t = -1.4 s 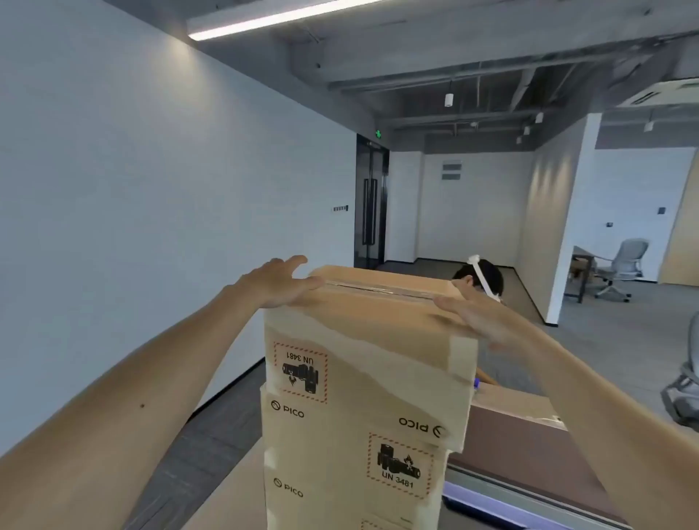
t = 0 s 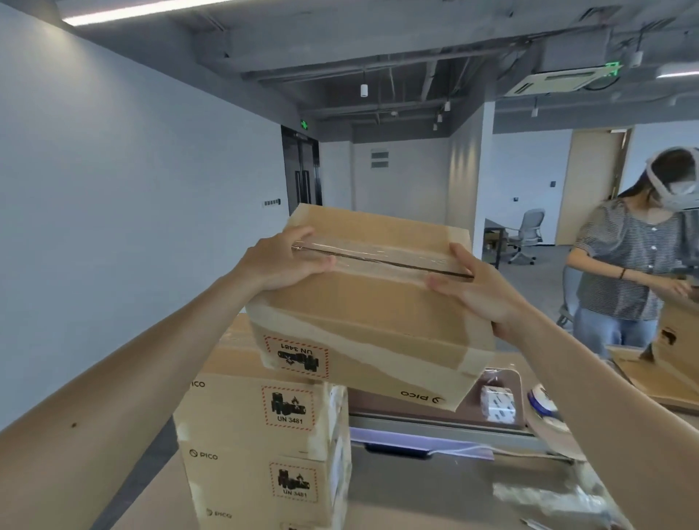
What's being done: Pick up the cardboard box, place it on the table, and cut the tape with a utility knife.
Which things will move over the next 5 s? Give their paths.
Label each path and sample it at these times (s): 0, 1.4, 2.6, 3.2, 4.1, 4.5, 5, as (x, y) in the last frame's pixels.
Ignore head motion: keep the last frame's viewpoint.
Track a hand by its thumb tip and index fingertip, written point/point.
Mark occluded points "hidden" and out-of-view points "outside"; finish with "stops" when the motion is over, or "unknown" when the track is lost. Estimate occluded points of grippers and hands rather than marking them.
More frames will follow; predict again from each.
brown cardboard box: (371, 306) outside outside outside outside outside outside
utility knife: (535, 525) (535, 525) (570, 478) (570, 499) (518, 505) (445, 523) outside
left hand: (336, 256)/(315, 224) outside/(424, 527) outside/(452, 521) outside/(448, 521) outside outside outside
right hand: (424, 278)/(449, 244) outside (546, 515)/(543, 517) outside outside outside outside

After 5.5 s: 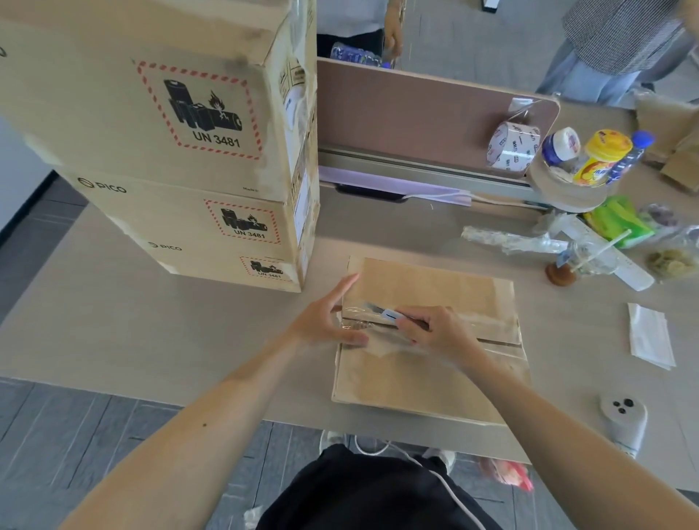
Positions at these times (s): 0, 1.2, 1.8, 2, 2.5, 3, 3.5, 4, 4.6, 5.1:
brown cardboard box: (430, 339) (428, 341) (433, 340) (434, 341) (433, 342) (435, 341) (435, 341) (441, 340) (453, 342) (451, 355)
utility knife: (393, 316) (375, 323) (394, 325) (402, 327) (430, 331) (460, 339) (504, 343) (537, 350) (555, 357) (561, 350)
left hand: (372, 343)/(362, 274) (371, 344)/(359, 276) (369, 341)/(358, 276) (370, 341)/(357, 276) (374, 340)/(392, 296) (428, 351)/(418, 297) (448, 355)/(429, 296) (475, 354)/(455, 298) (507, 349)/(478, 289) (499, 343)/(491, 285)
right hand: (401, 319)/(397, 334) (382, 313)/(388, 324) (405, 315)/(398, 315) (414, 317)/(406, 314) (441, 322)/(433, 320) (475, 328)/(469, 328) (519, 333)/(508, 335) (551, 340)/(534, 337) (573, 352)/(558, 352) (568, 362)/(573, 383)

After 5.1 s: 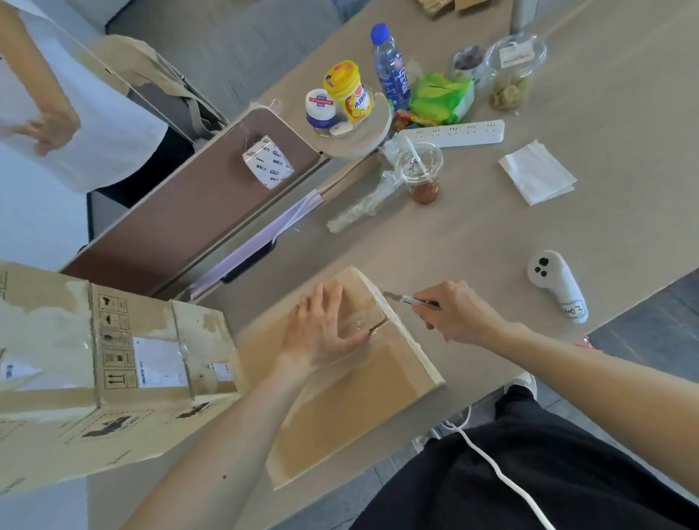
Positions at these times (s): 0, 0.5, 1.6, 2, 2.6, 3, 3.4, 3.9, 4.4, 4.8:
utility knife: (408, 299) (399, 308) (417, 320) (413, 336) (416, 327) (419, 331) (422, 338) (428, 354) (390, 332) (316, 355)
left hand: (367, 330)/(336, 283) (365, 329)/(332, 284) (364, 329)/(334, 282) (364, 330)/(332, 283) (364, 330)/(333, 285) (365, 329)/(333, 283) (366, 329)/(333, 284) (365, 329)/(334, 286) (292, 374)/(249, 344) (289, 390)/(251, 351)
right hand: (422, 304)/(435, 320) (414, 314)/(430, 327) (430, 324)/(453, 335) (424, 337)/(447, 354) (428, 332)/(445, 354) (428, 339)/(449, 363) (427, 343)/(455, 367) (438, 359)/(460, 382) (400, 337)/(403, 357) (314, 351)/(316, 363)

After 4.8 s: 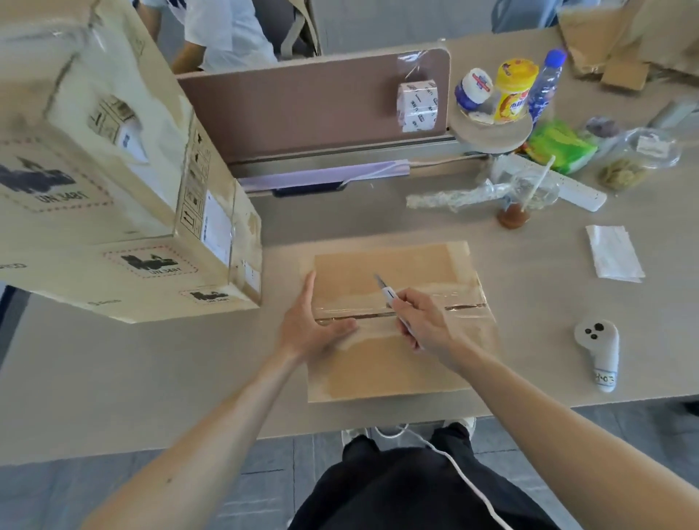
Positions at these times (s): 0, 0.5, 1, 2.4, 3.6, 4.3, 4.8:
brown cardboard box: (399, 322) (422, 317) stops
utility knife: (393, 303) (356, 303) (312, 313) (317, 324) (316, 341) (318, 340) (318, 352)
left hand: (360, 322)/(314, 270) (329, 295)/(339, 298) (302, 301)/(312, 314) (313, 330)/(305, 361) (314, 342)/(298, 371) (312, 344)/(292, 365) (313, 355)/(295, 381)
right hand: (392, 299)/(391, 310) (351, 299)/(341, 314) (350, 290)/(355, 310) (383, 304)/(386, 277) stops

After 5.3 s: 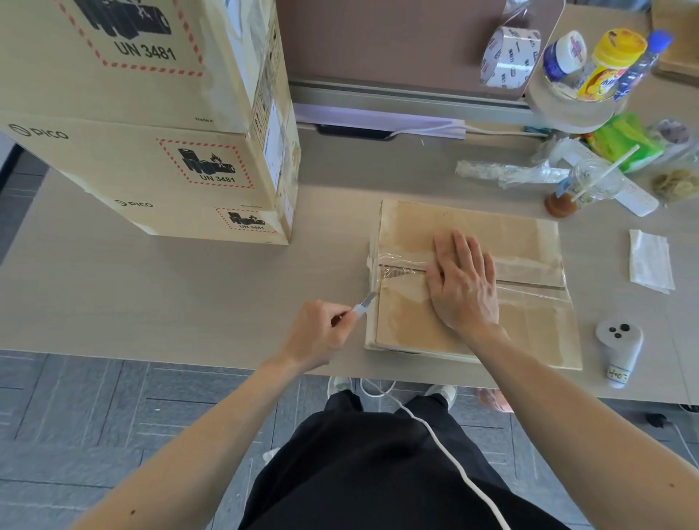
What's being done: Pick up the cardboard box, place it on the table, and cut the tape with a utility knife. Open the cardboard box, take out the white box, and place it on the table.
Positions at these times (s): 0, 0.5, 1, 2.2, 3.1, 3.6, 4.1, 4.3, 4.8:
brown cardboard box: (472, 284) (473, 282) (470, 282) (476, 288) (464, 319) (467, 310) (465, 291) (469, 289) (478, 287)
utility knife: (359, 309) (286, 338) (296, 342) stops
left hand: (356, 309)/(336, 339) (287, 333)/(271, 337) (293, 318)/(275, 327) (454, 264)/(459, 215) (453, 267)/(458, 208) (472, 222)/(466, 224) (429, 164)/(422, 147) (459, 235)/(434, 189) (459, 257)/(457, 196)
right hand: (433, 263)/(441, 236) (434, 263)/(441, 237) (433, 264)/(440, 239) (476, 311)/(511, 284) (483, 317)/(527, 287) (485, 313)/(529, 285) (499, 296)/(532, 269) (500, 294)/(527, 268) (515, 288)/(532, 247)

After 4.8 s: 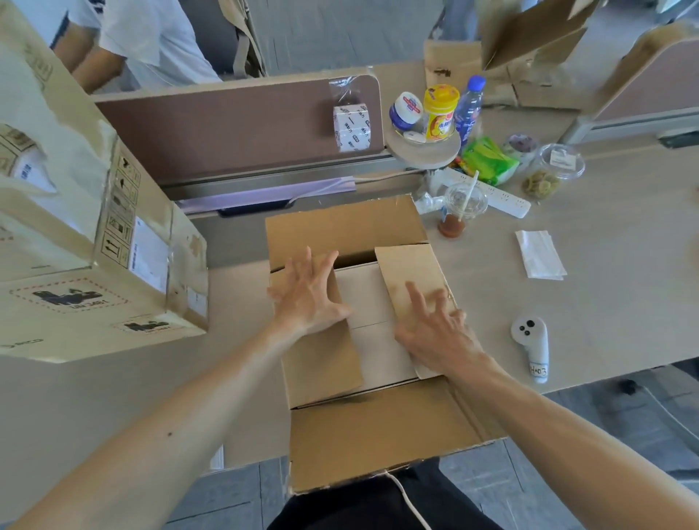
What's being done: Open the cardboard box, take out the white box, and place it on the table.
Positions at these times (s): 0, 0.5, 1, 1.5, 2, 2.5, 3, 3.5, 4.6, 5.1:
white box: (372, 325) (372, 325) (372, 325) (372, 325) (378, 321) (388, 326) (403, 325) (456, 288) outside outside
left hand: (349, 309)/(335, 254) (288, 302)/(282, 241) (266, 332)/(246, 287) (300, 319)/(284, 297) (328, 325)/(293, 295) (343, 329)/(310, 297) (342, 324)/(305, 294) (355, 273)/(299, 236) (75, 382)/outside outside
right hand: (403, 326)/(410, 283) (496, 288)/(467, 251) (472, 314)/(448, 291) (465, 313)/(456, 315) (421, 321)/(429, 301) (414, 320)/(424, 274) (416, 314)/(426, 273) (435, 269)/(447, 228) (212, 343)/(247, 268) (64, 439)/(104, 366)

